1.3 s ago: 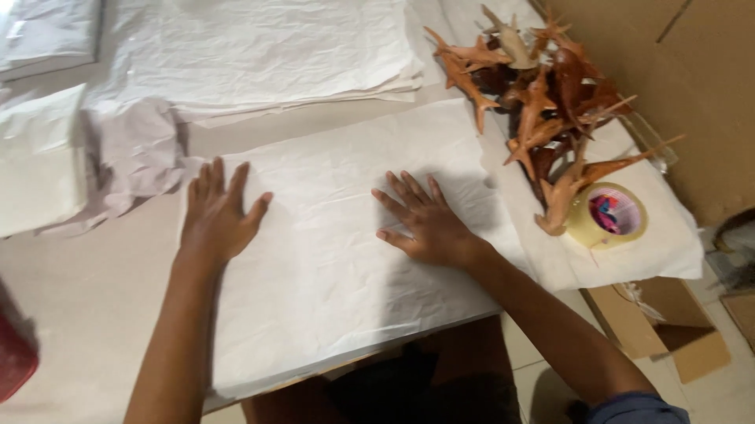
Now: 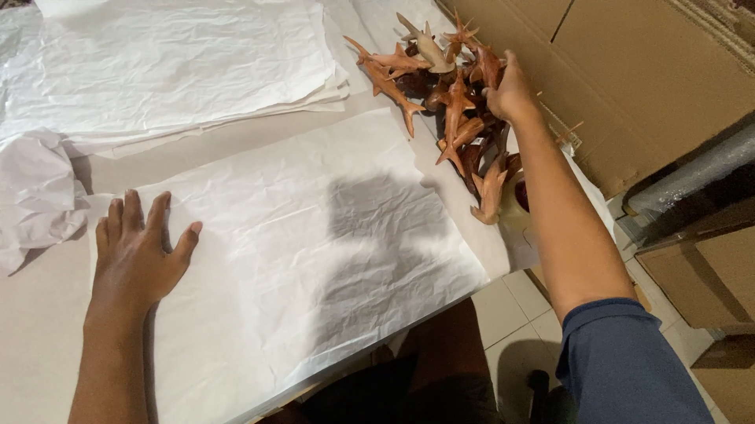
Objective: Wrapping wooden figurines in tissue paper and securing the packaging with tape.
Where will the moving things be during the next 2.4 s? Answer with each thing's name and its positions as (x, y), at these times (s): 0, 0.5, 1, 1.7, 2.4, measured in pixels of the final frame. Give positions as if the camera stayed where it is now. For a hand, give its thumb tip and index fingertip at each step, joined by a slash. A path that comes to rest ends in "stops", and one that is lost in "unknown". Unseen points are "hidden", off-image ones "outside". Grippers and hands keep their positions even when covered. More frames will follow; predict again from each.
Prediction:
reddish-brown wooden shark figurine: (488, 71) (500, 31) (290, 234) (288, 243) (281, 249)
left hand: (194, 227)/(166, 196) (193, 225)/(165, 194) (193, 224)/(171, 196) (249, 286)/(249, 241) (239, 278)/(234, 250)
right hand: (485, 97)/(506, 51) (498, 53)/(499, 38) (328, 231)/(318, 216) (360, 217)/(350, 195) (353, 224)/(344, 216)

